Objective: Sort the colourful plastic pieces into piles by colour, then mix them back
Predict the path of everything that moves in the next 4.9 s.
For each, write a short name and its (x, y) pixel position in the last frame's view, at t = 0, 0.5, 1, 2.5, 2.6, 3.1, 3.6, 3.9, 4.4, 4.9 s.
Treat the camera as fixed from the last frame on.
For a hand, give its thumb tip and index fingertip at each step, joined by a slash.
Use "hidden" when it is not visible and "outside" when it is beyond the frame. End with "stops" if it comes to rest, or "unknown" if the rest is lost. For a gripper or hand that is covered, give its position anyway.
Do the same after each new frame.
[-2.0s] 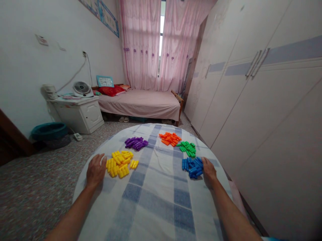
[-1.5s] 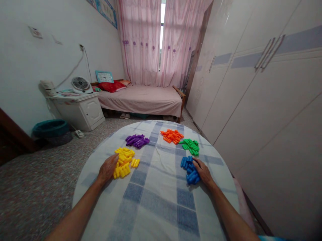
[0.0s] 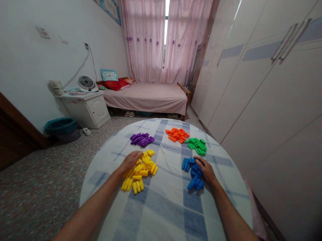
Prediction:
pile of yellow plastic pieces: (140, 171) (144, 170) (150, 169) stops
pile of green plastic pieces: (196, 145) (196, 145) (196, 145) (196, 146) (195, 146) (195, 149) (192, 152) (196, 150) (198, 151) (195, 151)
left hand: (140, 153)/(142, 154) (134, 170)/(134, 162) (148, 153)/(149, 149) (138, 154)/(139, 156) stops
right hand: (196, 160)/(193, 158) (196, 161)/(193, 158) (196, 161)/(194, 158) (199, 140)/(200, 139) (197, 141)/(198, 139) (193, 139)/(194, 137) (185, 143)/(186, 141) (182, 147)/(182, 145) (182, 149)/(182, 148) (206, 172)/(205, 168)

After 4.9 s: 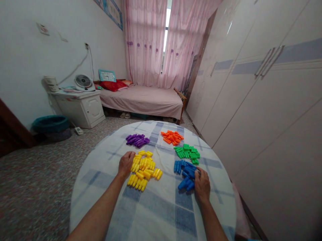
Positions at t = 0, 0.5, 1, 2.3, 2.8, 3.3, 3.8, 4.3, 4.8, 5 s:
pile of yellow plastic pieces: (143, 169) (143, 169) (143, 169) (150, 160) (155, 149) (142, 182) (154, 153) (157, 151) stops
pile of blue plastic pieces: (187, 174) (187, 174) (187, 174) (187, 174) (187, 174) (187, 174) (187, 174) (187, 174) (177, 162) (173, 158)
left hand: (134, 153)/(135, 157) (134, 154)/(135, 157) (133, 154)/(135, 157) (153, 157)/(150, 154) (149, 153)/(149, 148) (134, 191)/(140, 173) (152, 157)/(152, 151) (169, 176)/(169, 166) (183, 169)/(179, 158) (178, 161)/(173, 153)
right hand: (198, 172)/(196, 168) (196, 172)/(195, 168) (196, 172)/(195, 169) (155, 157)/(155, 155) (167, 151)/(167, 146) (145, 193)/(150, 172) (155, 157)/(157, 152) (193, 164)/(195, 162) (180, 160)/(179, 160) (175, 153)/(173, 154)

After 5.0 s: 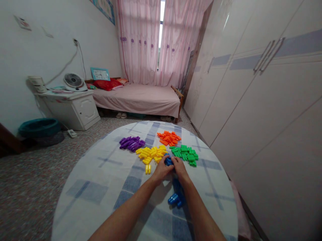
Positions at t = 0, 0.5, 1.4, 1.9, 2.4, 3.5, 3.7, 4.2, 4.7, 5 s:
pile of blue plastic pieces: (170, 162) (165, 155) (168, 173) (164, 156) stops
pile of green plastic pieces: (186, 154) (186, 154) (186, 154) (186, 154) (182, 152) (173, 151) (176, 150) (176, 154) (173, 152) (173, 158)
left hand: (174, 165)/(170, 156) (155, 165)/(153, 155) (168, 182)/(171, 174) (152, 158)/(154, 150) (175, 177)/(180, 175) (173, 178)/(178, 177) (174, 178)/(179, 176) (172, 176)/(177, 172) stops
right hand: (172, 156)/(170, 157) (173, 155)/(173, 151) (167, 180)/(168, 166) (171, 148)/(174, 142) (185, 151)/(192, 148) (170, 146)/(171, 142) (177, 146)/(180, 142) (173, 149)/(176, 145) (171, 143)/(172, 141) (171, 144)/(174, 140)

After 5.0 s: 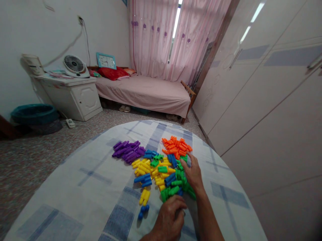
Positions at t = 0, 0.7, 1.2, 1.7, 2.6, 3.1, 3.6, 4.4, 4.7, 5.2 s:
pile of green plastic pieces: (181, 179) (177, 179) (177, 180) (180, 177) (179, 181) (170, 175) (166, 180) stops
pile of orange plastic pieces: (177, 147) (177, 147) (177, 147) (177, 147) (177, 147) (177, 147) (172, 147) (177, 157) (170, 154) (166, 151)
right hand: (181, 160)/(185, 153) (177, 167)/(179, 160) (177, 166)/(178, 160) (180, 161)/(180, 159) (188, 189)/(184, 179) (173, 160)/(172, 151) (171, 144)/(175, 141) (175, 151)/(175, 150) (164, 147)/(166, 141) (163, 151)/(164, 142)

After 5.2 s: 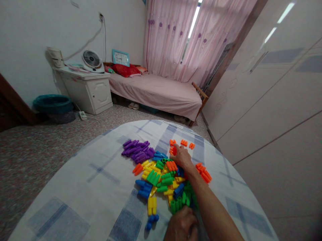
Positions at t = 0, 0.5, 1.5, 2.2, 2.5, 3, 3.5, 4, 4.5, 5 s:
pile of orange plastic pieces: (176, 155) (192, 168) (192, 171) (200, 176) (191, 175) (187, 173) (187, 173) (192, 171) (162, 195) (162, 195)
right hand: (173, 155)/(174, 145) (189, 154)/(186, 150) (193, 170)/(196, 163) (204, 169)/(204, 168) (195, 166)/(194, 164) (189, 170)/(191, 163) (189, 170)/(189, 166) (191, 168)/(189, 162) (200, 185)/(198, 173) (200, 189)/(194, 180)

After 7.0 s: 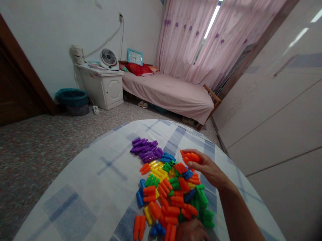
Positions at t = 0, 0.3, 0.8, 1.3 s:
pile of orange plastic pieces: (190, 158) (167, 194) (192, 165) (166, 200)
right hand: (189, 163)/(183, 152) (190, 160)/(184, 151) (191, 164)/(191, 158) (205, 195)/(200, 183)

